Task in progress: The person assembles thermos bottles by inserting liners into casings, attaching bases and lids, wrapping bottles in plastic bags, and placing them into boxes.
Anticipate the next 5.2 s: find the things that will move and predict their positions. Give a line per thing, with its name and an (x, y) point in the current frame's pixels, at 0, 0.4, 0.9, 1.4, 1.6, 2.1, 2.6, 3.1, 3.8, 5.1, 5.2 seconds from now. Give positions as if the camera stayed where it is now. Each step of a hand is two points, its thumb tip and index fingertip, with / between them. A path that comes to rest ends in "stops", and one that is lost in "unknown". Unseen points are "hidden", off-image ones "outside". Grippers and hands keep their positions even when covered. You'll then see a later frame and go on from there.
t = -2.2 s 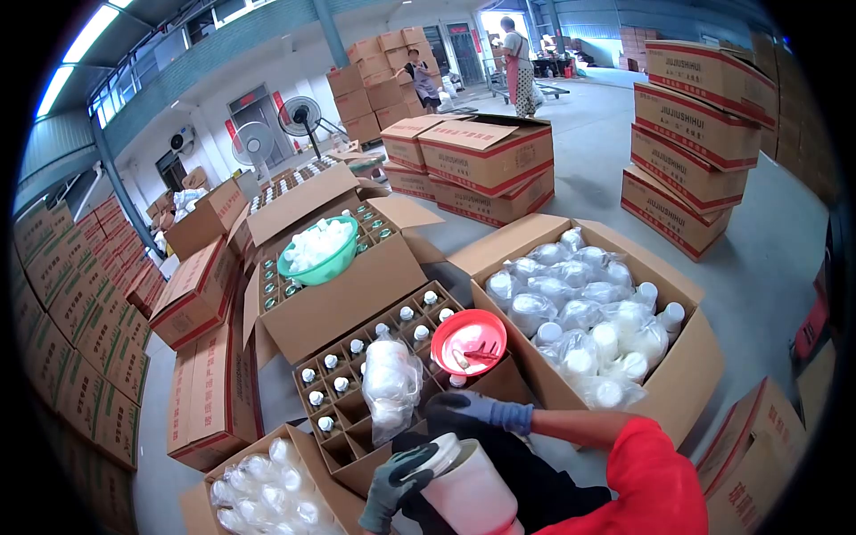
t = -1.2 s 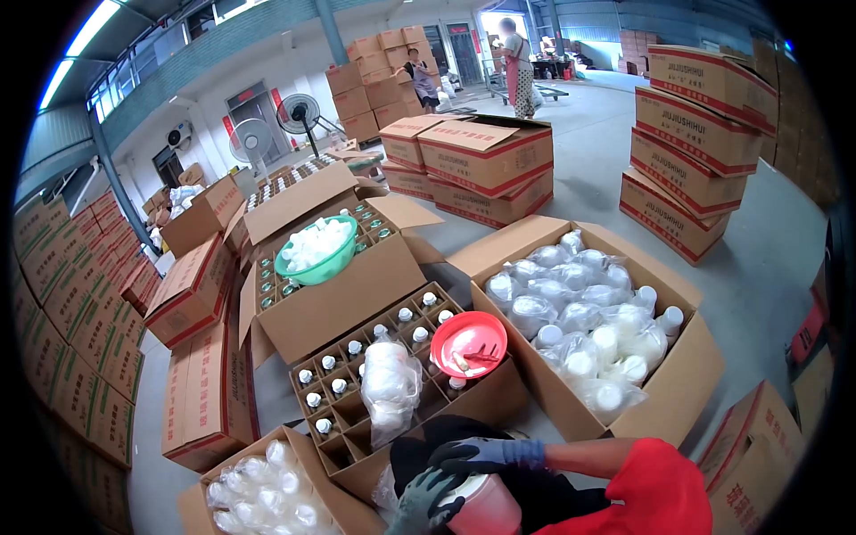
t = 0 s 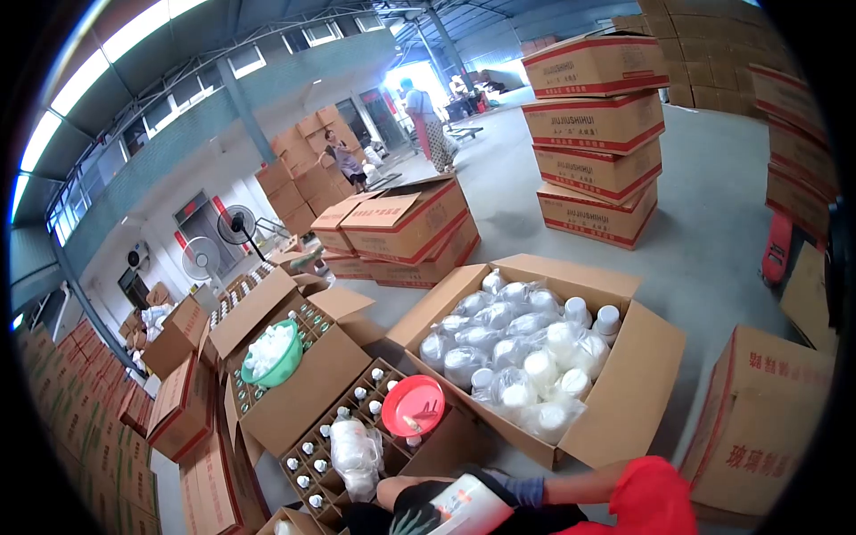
white thermos bottle: (463, 512) (445, 506) (405, 513) (367, 530) (371, 528) (377, 523) outside (370, 524) (382, 518) (373, 532) (369, 527)
white round thermos base: (492, 494) (476, 482) (413, 481) (343, 494) (339, 492) (337, 476) (360, 530) (350, 491) (385, 485) (379, 499) (375, 495)
red-handled pronged tool: (425, 412) (425, 412) (425, 412) (425, 412) (425, 412) (425, 412) (425, 412) (425, 412) (425, 412) (365, 484) (369, 478)
left hand: (416, 513)/(413, 492) (406, 525)/(401, 503) (364, 515)/(367, 499) (348, 523)/(352, 510) (339, 524)/(344, 513) (337, 523)/(344, 515) (374, 522)/(385, 518) (303, 518)/(314, 515) (319, 514)/(320, 507) (321, 520)/(322, 514) (313, 520)/(314, 512)
right hand: (461, 488)/(446, 489) (443, 480)/(431, 472) (423, 478)/(410, 473) (364, 443)/(356, 431) (341, 494)/(306, 471) (350, 492)/(328, 478) outside/(355, 532) (361, 501)/(344, 485) (393, 473)/(401, 476) (366, 495)/(359, 487) (367, 492)/(365, 485)

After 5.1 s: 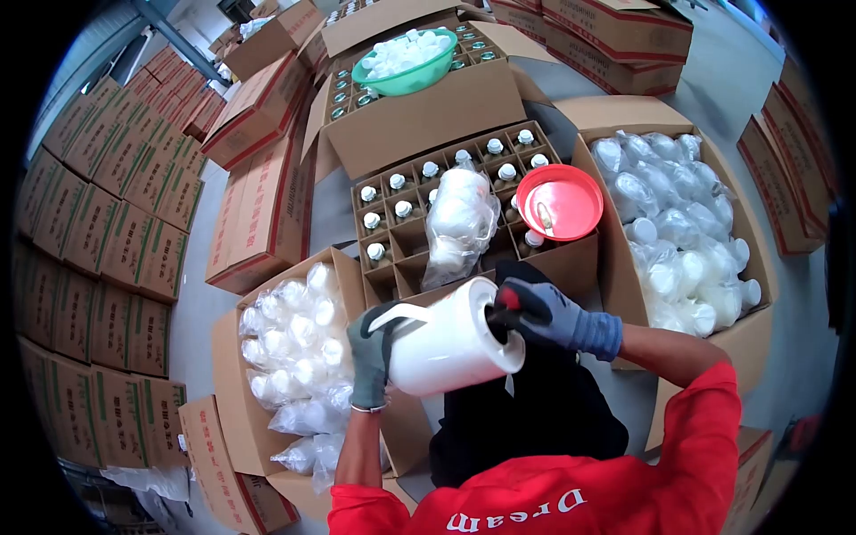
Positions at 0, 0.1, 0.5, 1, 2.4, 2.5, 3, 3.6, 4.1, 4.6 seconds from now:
white thermos bottle: (441, 345) (443, 339) (484, 400) (510, 419) (519, 415) stops
red-handled pronged tool: (507, 304) (514, 296) (569, 208) stops
clear plastic bag: (460, 225) (460, 225) (460, 225) (460, 225) (412, 196) (413, 210) (425, 259) (455, 251) (508, 333) (525, 414)
cream thermos bottle with orange label: (460, 207) (460, 207) (460, 207) (460, 207) (463, 235) (467, 235) (468, 226) stops
left hand: (397, 320)/(403, 310) (388, 320)/(395, 307) (492, 389)/(509, 342) (460, 388)/(467, 351) (479, 248)/(430, 231) (483, 253)/(444, 235) (456, 272)/(448, 263) (426, 273)/(426, 250) (449, 412)/(468, 390) (451, 446)/(459, 427)
right hand: (504, 327)/(496, 305) (506, 322)/(502, 304) (568, 219)/(573, 207) (437, 273)/(430, 267) (414, 160)/(415, 152) (417, 175)/(414, 179) (421, 272)/(413, 262) (493, 243)/(484, 205) (563, 339)/(570, 319) (583, 481)/(575, 468)

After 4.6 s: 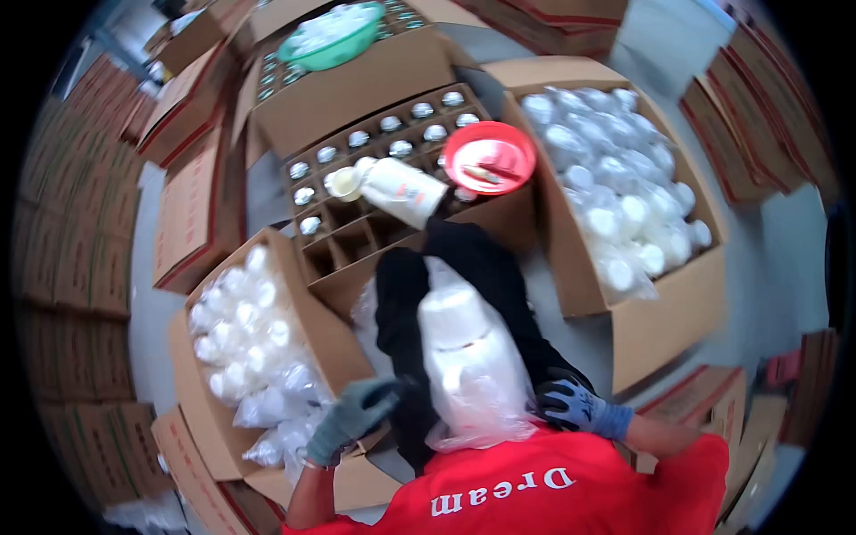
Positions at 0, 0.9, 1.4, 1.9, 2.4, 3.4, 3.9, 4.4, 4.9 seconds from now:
white thermos bottle: (471, 368) (488, 120) (623, 141) (697, 231) stops
clear plastic bag: (475, 361) (492, 113) (627, 139) (698, 231) stops
pale lavender thermos casing: (687, 241) (696, 232) (699, 238) (761, 174) (582, 121) (447, 361) (446, 343) (433, 331) (416, 324)
pale lavender round thermos base: hidden hidden hidden (736, 181) (685, 205) (427, 302) (425, 303) (418, 286) (396, 277)
pale lavender cup lid: (700, 234) (711, 225) (713, 232) (788, 196) (622, 94) hidden hidden hidden hidden
left hand: (405, 403)/(410, 384) (537, 192)/(529, 191) (615, 157)/(614, 152) (687, 218)/(686, 210) (544, 86)/(567, 101) (381, 274)/(405, 257) (382, 269)/(387, 247) (380, 275)/(373, 246) (377, 288)/(358, 237)
right hand: (553, 427)/(541, 415) (699, 222)/(700, 219) (684, 224)/(685, 216) (763, 189)/(764, 177) (637, 149)/(620, 127) (427, 331)/(412, 310) (444, 309)/(425, 291) (466, 265)/(460, 242) (387, 272)/(367, 214)

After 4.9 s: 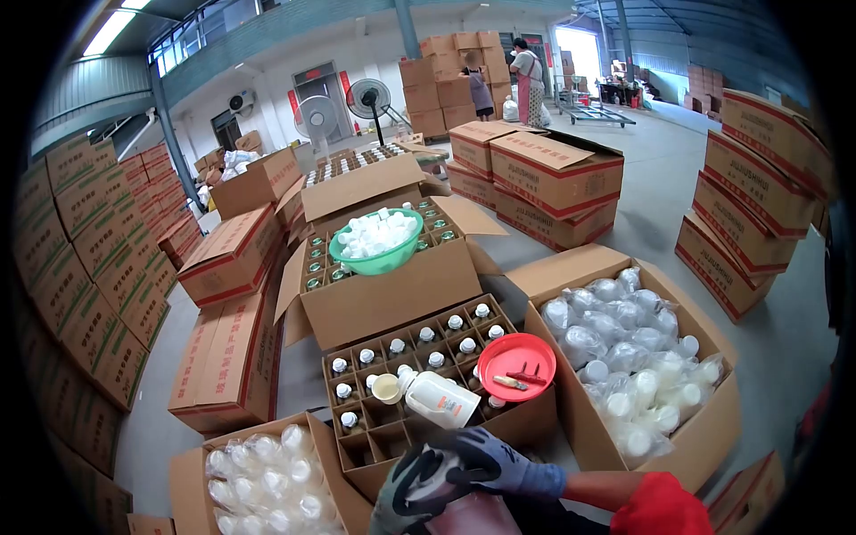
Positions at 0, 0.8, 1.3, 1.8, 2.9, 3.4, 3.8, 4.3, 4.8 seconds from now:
pale lavender thermos casing: (471, 515) (436, 520) (427, 516) (411, 477) outside outside outside (398, 526) outside
pale lavender round thermos base: (439, 476) (429, 445) (508, 362) stops
silver glass liner with white stopper: (349, 421) (349, 421) (349, 421) (352, 420) (408, 505) (430, 510) (444, 512) (419, 492) (422, 509)
left hand: (440, 491)/(427, 455) (433, 467)/(406, 427) (447, 478)/(440, 447) (335, 451)/(332, 441) (393, 510)/(376, 484) outside/(386, 517) outside/(385, 520) outside/(407, 528) outside/(409, 525)
right hand: (450, 481)/(436, 441) (415, 450)/(403, 423) (418, 381)/(416, 362) (352, 432)/(339, 420) outside/(519, 504) outside outside/(445, 492) (407, 517)/(392, 472) outside/(398, 480)

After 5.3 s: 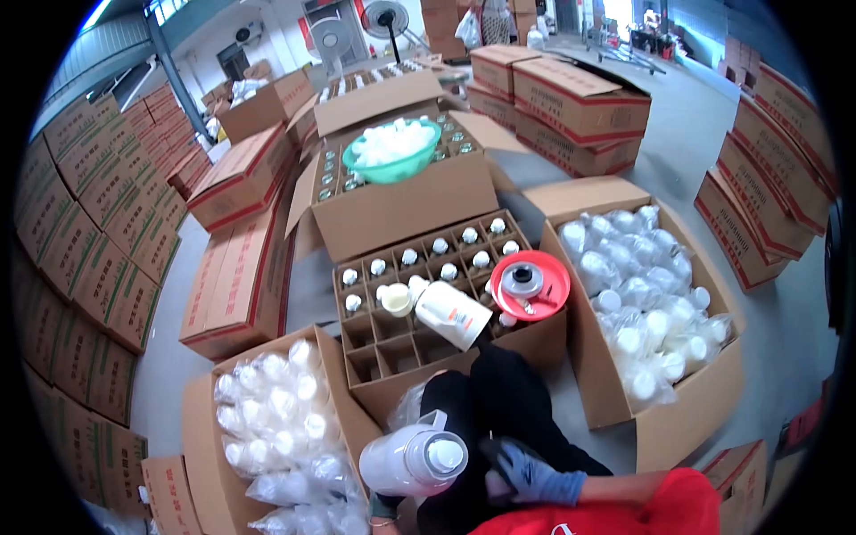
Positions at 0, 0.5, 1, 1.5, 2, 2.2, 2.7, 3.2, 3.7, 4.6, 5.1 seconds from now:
pale lavender thermos casing: (405, 463) (413, 462) (403, 432) (468, 454) (487, 441) (487, 437) (489, 451) (489, 451) (489, 451) (494, 466) (494, 463)
pale lavender round thermos base: (522, 280) (522, 280) (522, 280) (522, 280) (520, 280) (512, 279) (483, 335) (434, 371) (447, 398) (478, 436) (484, 433)
silver glass liner with white stopper: (443, 456) (446, 448) (450, 439) (455, 427) (485, 419) (486, 423) (487, 431) (487, 431) (487, 431) hidden hidden
pale lavender cup lid: (500, 483) (491, 450) (487, 406) hidden hidden hidden hidden hidden hidden hidden hidden
left hand: (426, 455)/(411, 435) (424, 446)/(409, 424) (414, 448)/(399, 427) (463, 444)/(471, 400) (493, 425)/(498, 403) (480, 400)/(482, 380) (518, 375)/(486, 318) (388, 373)/(447, 351) (460, 432)/(453, 393) (483, 457)/(481, 423) (449, 433)/(441, 405)
right hand: (497, 494)/(488, 451) (493, 473)/(500, 418) (491, 421)/(490, 371) (515, 472)/(516, 453) (514, 284)/(513, 268) (510, 283)/(503, 269) (479, 367)/(481, 305) (459, 393)/(438, 356) (491, 367)/(483, 377) (470, 413)/(464, 401) (501, 435)/(483, 416)

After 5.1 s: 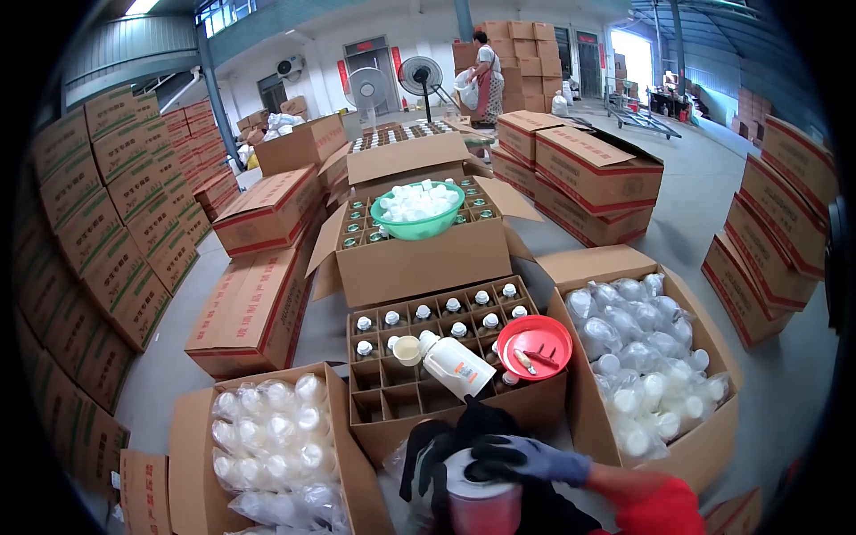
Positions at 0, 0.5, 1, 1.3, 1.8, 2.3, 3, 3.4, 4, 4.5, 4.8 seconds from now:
red-handled pronged tool: (543, 357) (543, 357) (543, 357) (543, 357) (543, 357) (543, 357) (543, 357) (542, 333) (475, 427) (466, 416) (495, 393)
pale lavender thermos casing: (484, 504) (521, 526) (517, 482) (516, 469) (499, 458) (451, 467) (405, 491) (405, 487) (412, 469) (419, 466) (417, 454)
pale lavender round thermos base: (479, 472) (573, 512) (574, 470) (578, 463) (551, 429) (504, 406) (442, 431) (436, 415) (440, 415) (459, 430) (448, 421)
pale lavender cup lid: hidden hidden (443, 519) (420, 485) (438, 508) hidden hidden hidden hidden hidden hidden
left hand: (447, 466)/(442, 441) (475, 523)/(479, 515) (480, 479)/(486, 461) (487, 483)/(501, 452) (470, 464)/(476, 434) (419, 455)/(426, 441) (378, 460)/(380, 453) (375, 439)/(384, 441) (399, 438)/(398, 434) (370, 442)/(375, 438) (366, 436)/(369, 433)
right hand: (495, 473)/(479, 455) (565, 501)/(562, 488) (561, 446)/(550, 424) (549, 438)/(538, 422) (552, 421)/(541, 396) (518, 434)/(501, 418) (509, 361)/(518, 350) (532, 335)/(535, 332) (479, 429)/(450, 424) (473, 430)/(463, 414) (488, 400)/(478, 397)

